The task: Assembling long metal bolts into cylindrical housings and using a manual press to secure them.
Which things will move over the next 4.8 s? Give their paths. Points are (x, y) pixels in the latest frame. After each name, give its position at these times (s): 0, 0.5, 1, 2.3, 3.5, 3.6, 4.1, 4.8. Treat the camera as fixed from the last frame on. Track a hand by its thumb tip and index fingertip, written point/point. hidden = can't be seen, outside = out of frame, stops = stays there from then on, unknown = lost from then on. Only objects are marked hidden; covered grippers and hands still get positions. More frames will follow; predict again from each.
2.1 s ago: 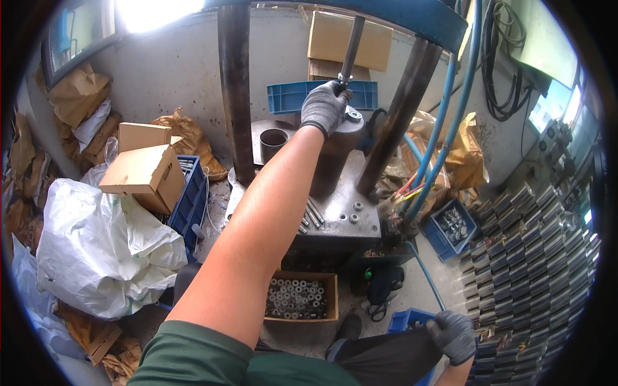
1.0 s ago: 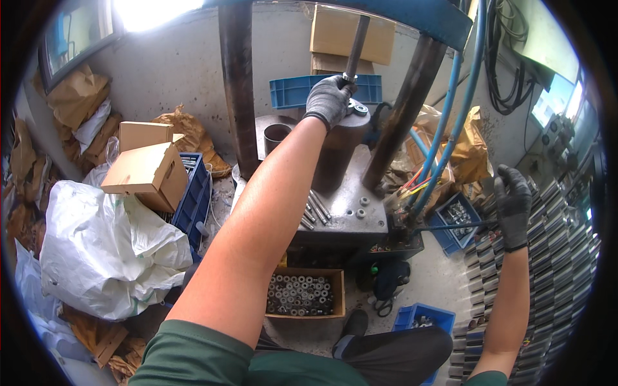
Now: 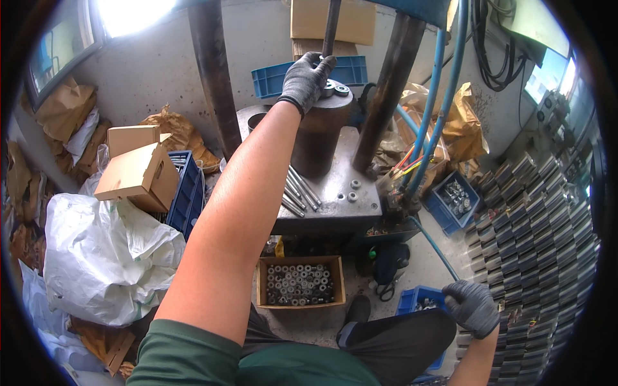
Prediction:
blue press lever with ball knob: (439, 253) (440, 250) (439, 254) (451, 198) (460, 248) stops
dark steel sleeve tube: (331, 26) (332, 31) (330, 33) (329, 35) hidden hidden (319, 37) (321, 37)
small steel collar nut: (352, 197) (352, 197) (352, 197) (352, 197) hidden hidden (320, 189) (339, 126)
left hand: (335, 60)/(327, 62) (332, 62)/(328, 67) (330, 62)/(325, 68) (330, 83)/(326, 63) (322, 195)/(332, 177) (315, 189)/(323, 168) (315, 64)/(310, 50) (323, 69)/(321, 68)
right hand: (449, 299)/(448, 290) (453, 294)/(453, 282) (449, 301)/(447, 291) (482, 143)/(480, 135) (325, 216)/(321, 199) (319, 210)/(319, 194) (331, 197)/(332, 188) (348, 128)/(349, 119)

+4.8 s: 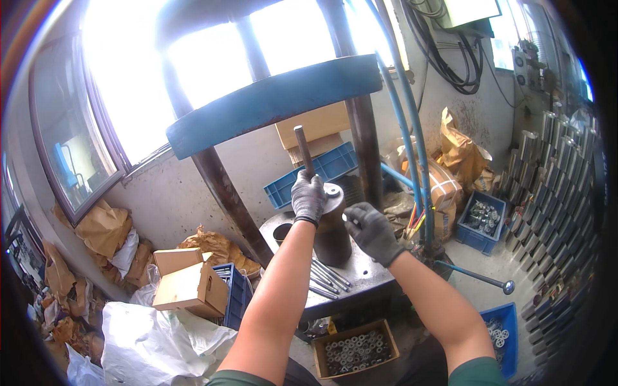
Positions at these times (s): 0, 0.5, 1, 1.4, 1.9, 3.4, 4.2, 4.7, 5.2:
blue press lever with ball knob: (472, 274) (472, 274) (472, 274) (472, 274) (469, 273) (467, 285) (468, 289) (464, 241) (468, 286)
dark steel sleeve tube: (304, 150) (308, 151) (280, 169) (294, 148) (315, 136) (316, 128) (315, 134) (314, 129) (314, 126)
long steel bolt with cylindrical fittings: (314, 183) (322, 182) (322, 182) (324, 177) (332, 170) (331, 174) (331, 178) (331, 172) (331, 172)
small steel collar nut: (346, 217) (337, 190) (340, 188) (338, 190) hidden hidden hidden hidden hidden
left hand: (316, 176)/(315, 175) (322, 170)/(318, 173) (307, 167)/(309, 172) (323, 158)/(322, 162) (329, 154)/(324, 159) (330, 149)/(324, 157) (331, 153)/(326, 160) (328, 150)/(323, 156) (329, 149)/(323, 155)
right hand: (348, 221)/(348, 213) (332, 191)/(333, 185) (332, 191)/(334, 176) (344, 204)/(343, 194) (480, 296)/(486, 290) (478, 322)/(480, 318) (479, 326)/(479, 317) (482, 188)/(478, 180) (483, 325)/(484, 319)

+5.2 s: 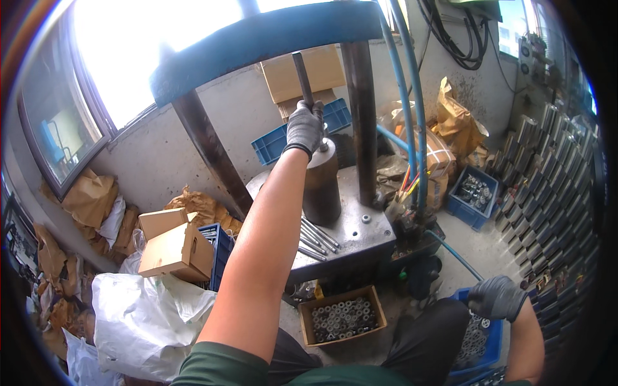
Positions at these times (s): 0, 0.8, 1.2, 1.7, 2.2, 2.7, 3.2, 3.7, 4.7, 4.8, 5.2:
blue press lever with ball knob: (459, 258) (457, 253) (459, 258) (461, 257) (462, 221) (463, 203) (459, 237) (472, 244) stops
dark steel sleeve tube: (303, 78) (301, 81) (303, 82) (304, 82) (304, 79) (336, 95) (357, 249) (346, 236) stops
long steel bolt with cylindrical fittings: (320, 126) (318, 126) (320, 127) (321, 127) (321, 127) (335, 139) (385, 286) (388, 301) hidden hidden hidden
left hand: (318, 102)/(311, 109) (317, 103)/(311, 110) (319, 104)/(312, 111) (319, 105)/(313, 111) (320, 104)/(314, 110) (338, 124)/(328, 118) (377, 257)/(383, 266) (388, 276)/(394, 290) (344, 333)/(353, 323) stops
right hand: (473, 300)/(474, 294) (470, 293)/(468, 287) (470, 300)/(470, 294) (472, 297)/(470, 291) (480, 183)/(479, 173) (473, 151)/(463, 122) (489, 228)/(484, 219) (417, 298)/(408, 296) unknown

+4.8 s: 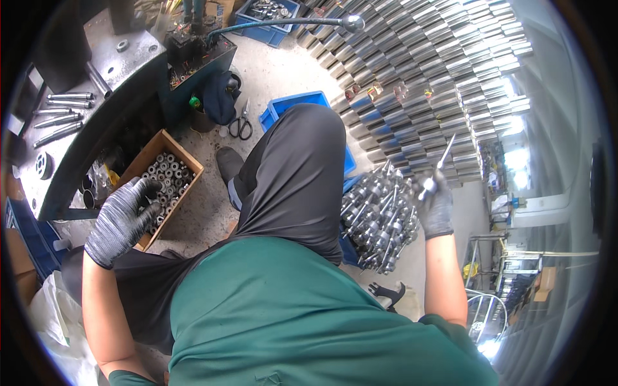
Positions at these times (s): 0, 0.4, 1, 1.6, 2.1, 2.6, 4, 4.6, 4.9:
long steel bolt with cylindrical fittings: (435, 177) (416, 222) hidden hidden hidden hidden hidden hidden hidden
long steel bolt: (58, 134) (58, 134) (58, 134) (58, 134) (58, 134) (64, 140) (101, 127) (95, 128) (91, 128)
small steel collar nut: (123, 45) (123, 45) (123, 45) (123, 45) (123, 45) (123, 45) (112, 71) (100, 101) (100, 99)
left hand: (154, 206)/(156, 187) (157, 204)/(159, 187) (157, 196)/(147, 189) (143, 149)/(134, 136) (99, 122)/(89, 108) (106, 142)/(86, 132) (134, 152)/(130, 145) (130, 149)/(126, 141) (123, 146)/(118, 139)
right hand: (440, 172)/(428, 176) (414, 212)/(421, 205) (411, 183)/(413, 180) (408, 172)/(413, 170) (312, 59)/(297, 43) (157, 38)/(153, 26) (113, 64)/(115, 60) (101, 101)/(103, 95) (98, 93)/(100, 91)

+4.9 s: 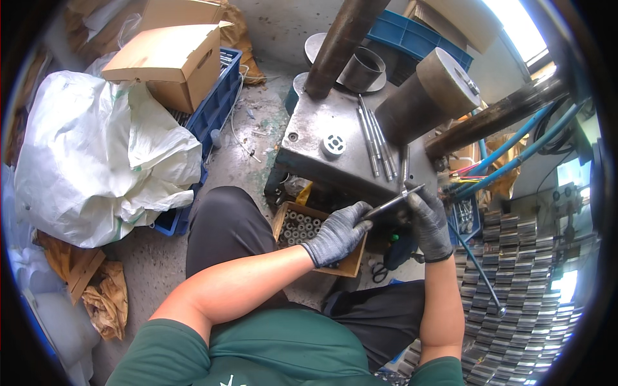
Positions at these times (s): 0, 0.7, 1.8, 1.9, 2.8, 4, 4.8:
long steel bolt: (390, 204) (394, 209) (355, 184) (352, 161) (385, 137) (367, 215) (381, 226)
round perforated metal housing: (332, 147) (332, 147) (332, 147) (332, 147) (329, 146) (340, 186) (367, 261)
small steel collar nut: (405, 195) (410, 200) hidden hidden hidden hidden (379, 230)
left hand: (370, 222)/(369, 212) (376, 226)/(379, 215) (344, 208)/(345, 197) (337, 200)/(338, 181) (330, 163)/(316, 131) (349, 199)/(340, 167) (373, 249)/(372, 253)
right hand: (411, 194)/(403, 184) (415, 200)/(403, 195) (377, 168)/(364, 164) (363, 167)/(355, 164) (388, 127)/(380, 128) (357, 215)/(361, 197) (444, 244)/(457, 226)

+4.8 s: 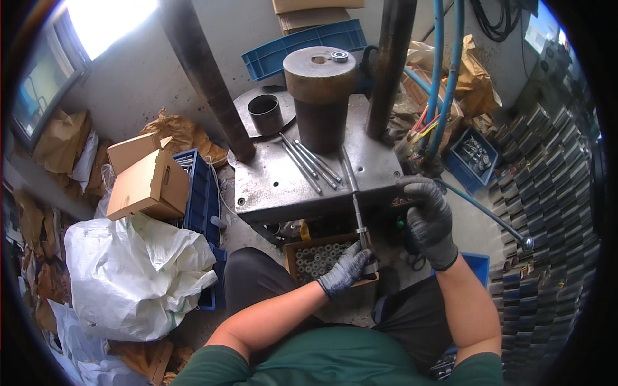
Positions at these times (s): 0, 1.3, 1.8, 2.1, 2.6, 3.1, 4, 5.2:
blue press lever with ball knob: (488, 211) (488, 211) (488, 211) (488, 211) (472, 201) (464, 216) (466, 219) (467, 223)
dark steel sleeve tube: (349, 169) (253, 34) outside outside outside outside outside outside
long steel bolt: (361, 227) (300, 67) (304, 38) (308, 37) (314, 36) (317, 32) (318, 33) (321, 36)
round perforated metal housing: (369, 262) (313, 70) (316, 57) hidden hidden hidden hidden hidden
small steel collar nut: (362, 231) hidden hidden (307, 26) (314, 27) (317, 22) (318, 22) hidden
left hand: (370, 249)/(374, 252) (308, 62)/(304, 55) (319, 38)/(315, 40) (317, 40)/(313, 38) (325, 38)/(320, 37) (326, 36)/(317, 33) (328, 37)/(320, 31) (324, 20)/(328, 31)
right hand: (416, 213)/(409, 190) (375, 234)/(373, 229) (363, 247)/(361, 240) (373, 262)/(369, 252) (485, 230)/(487, 208) (470, 273)/(480, 269) (474, 272)/(483, 270) (477, 281)/(478, 274)

